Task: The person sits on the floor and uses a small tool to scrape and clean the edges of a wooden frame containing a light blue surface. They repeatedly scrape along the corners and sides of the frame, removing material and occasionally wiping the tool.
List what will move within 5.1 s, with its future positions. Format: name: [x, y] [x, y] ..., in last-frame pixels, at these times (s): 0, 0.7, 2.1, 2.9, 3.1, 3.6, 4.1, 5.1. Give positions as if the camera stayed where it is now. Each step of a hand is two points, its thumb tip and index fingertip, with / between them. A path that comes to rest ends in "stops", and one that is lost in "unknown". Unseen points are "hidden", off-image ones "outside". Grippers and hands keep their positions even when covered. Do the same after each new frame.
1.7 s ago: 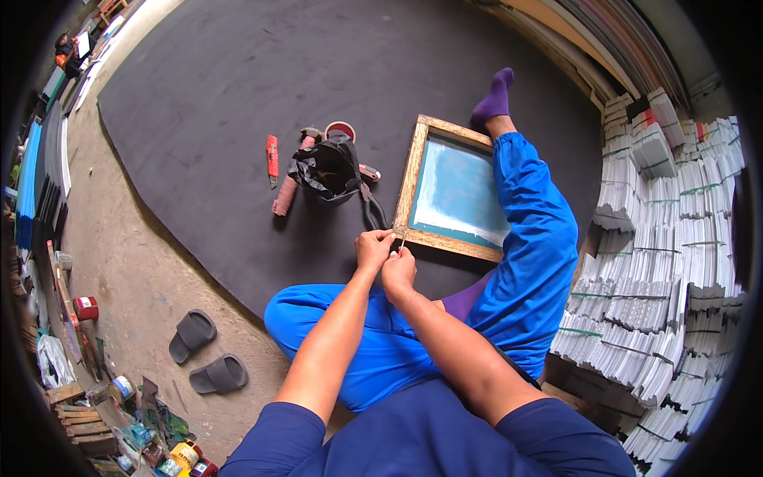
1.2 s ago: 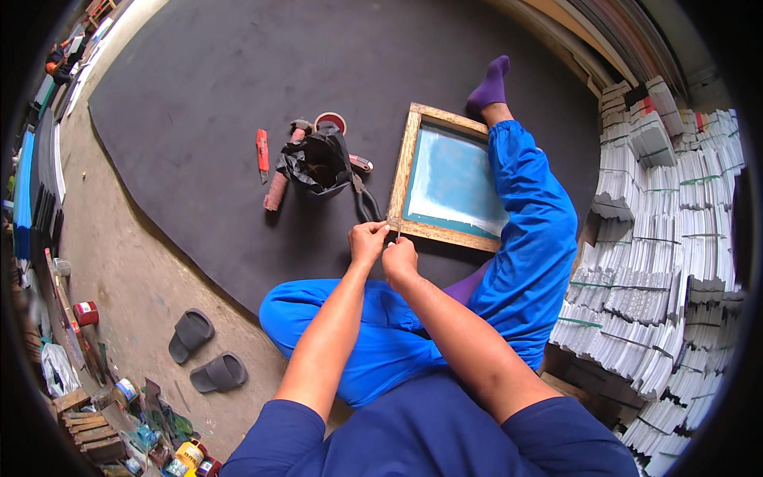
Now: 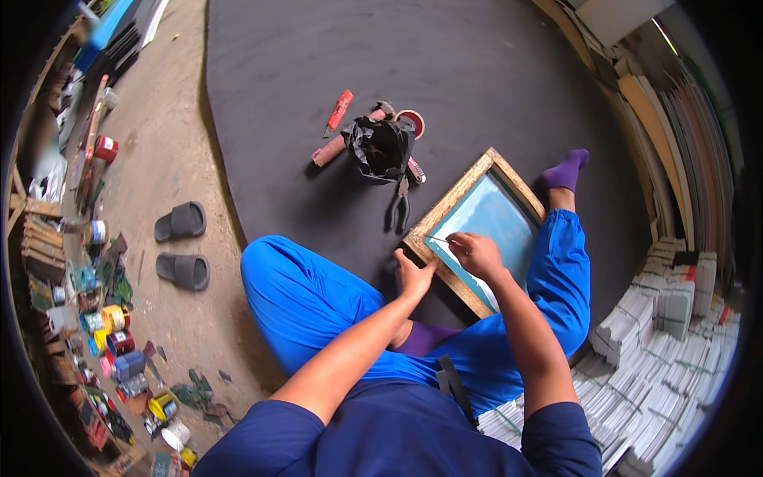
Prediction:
small screwdriver-like scraping tool: [448, 242] [438, 236] [427, 222] stops
left hand: [437, 258]/[403, 248] [433, 247]/[394, 228] [437, 249]/[412, 243] stops
right hand: [453, 247]/[449, 242] [450, 240]/[438, 235] [444, 227]/[426, 219] [443, 215]/[426, 215] [441, 222]/[427, 221] [437, 220]/[426, 216] [429, 224]/[441, 224] [427, 222]/[437, 220]

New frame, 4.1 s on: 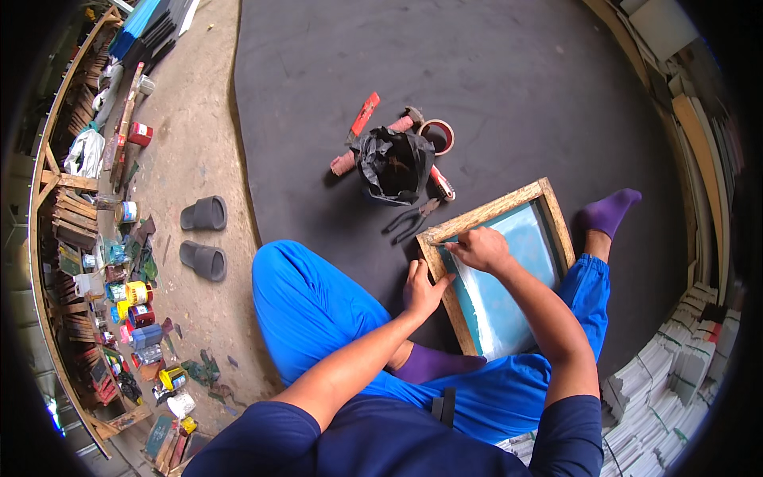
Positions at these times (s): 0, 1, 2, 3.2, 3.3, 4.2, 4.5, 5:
small screwdriver-like scraping tool: [451, 244] [446, 240] [451, 235] [448, 245] [447, 245] [466, 229] [437, 264] [433, 257]
left hand: [451, 274]/[432, 266] [451, 273]/[430, 265] [443, 263]/[421, 245] [443, 270]/[429, 274] [443, 270]/[429, 274] [437, 263]/[423, 251] [431, 257]/[420, 223] [433, 258]/[422, 224]
right hand: [451, 247]/[465, 247] [449, 244]/[462, 242] [459, 236]/[464, 237] [452, 250]/[462, 248] [452, 251]/[462, 250] [467, 248]/[468, 237] [441, 281]/[441, 261] [435, 273]/[440, 253]

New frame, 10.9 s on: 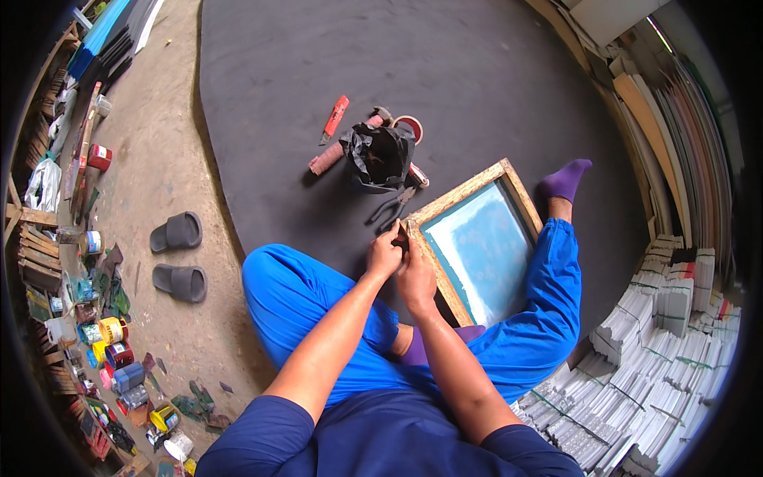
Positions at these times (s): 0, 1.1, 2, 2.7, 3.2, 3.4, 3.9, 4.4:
small screwdriver-like scraping tool: [408, 234] [419, 229] [415, 229] [422, 230] stops
right hand: [407, 255]/[412, 239] [422, 251]/[423, 232] [420, 247]/[422, 232] [430, 236]/[425, 225] [426, 247]/[425, 232] stops

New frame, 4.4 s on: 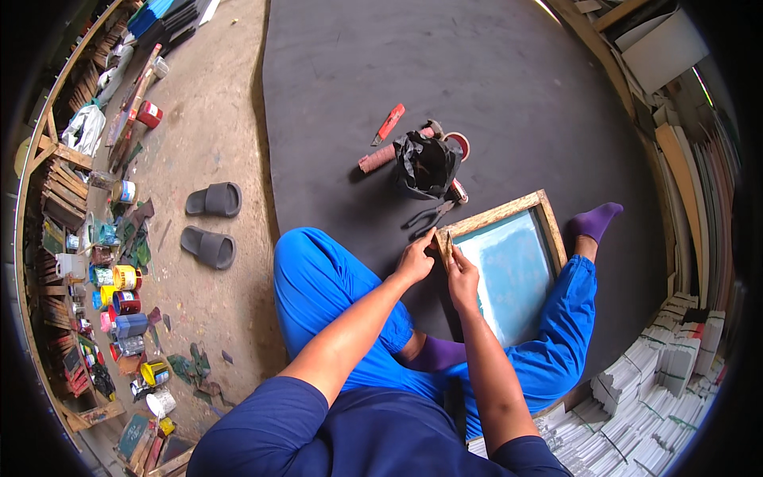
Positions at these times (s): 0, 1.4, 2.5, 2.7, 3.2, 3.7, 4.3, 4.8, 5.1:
small screwdriver-like scraping tool: [451, 247] [459, 245] [452, 241] [454, 238] [462, 243] [463, 237] stops
right hand: [449, 259]/[453, 244] [462, 252]/[463, 240] [450, 255]/[455, 241] [454, 248]/[459, 233] [463, 253]/[465, 243] [464, 251]/[465, 237] stops

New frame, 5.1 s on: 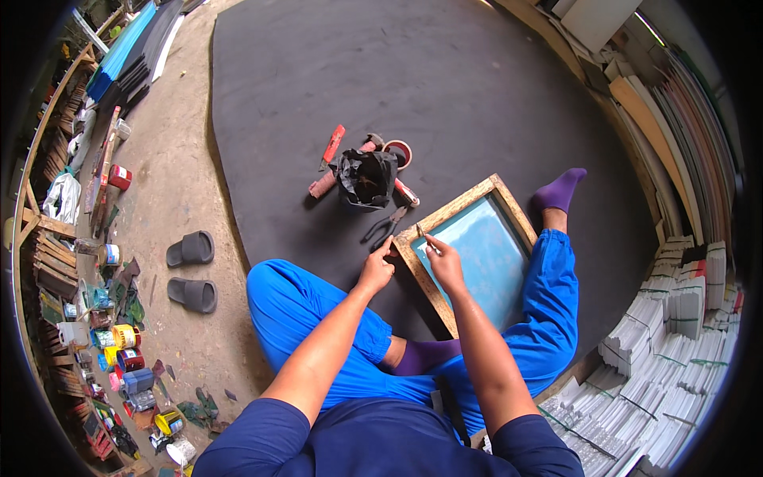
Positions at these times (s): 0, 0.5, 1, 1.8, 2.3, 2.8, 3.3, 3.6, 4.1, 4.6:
left hand: [387, 268]/[388, 235] [389, 268]/[390, 236] [389, 268]/[390, 236] [389, 268]/[390, 235] [391, 267]/[392, 235] [391, 266]/[391, 235] [405, 256]/[391, 231] stops
right hand: [428, 247]/[427, 235] [430, 252]/[430, 241] [428, 254]/[427, 242] [421, 263]/[422, 245] [420, 258]/[419, 243] [428, 254]/[424, 245] stops

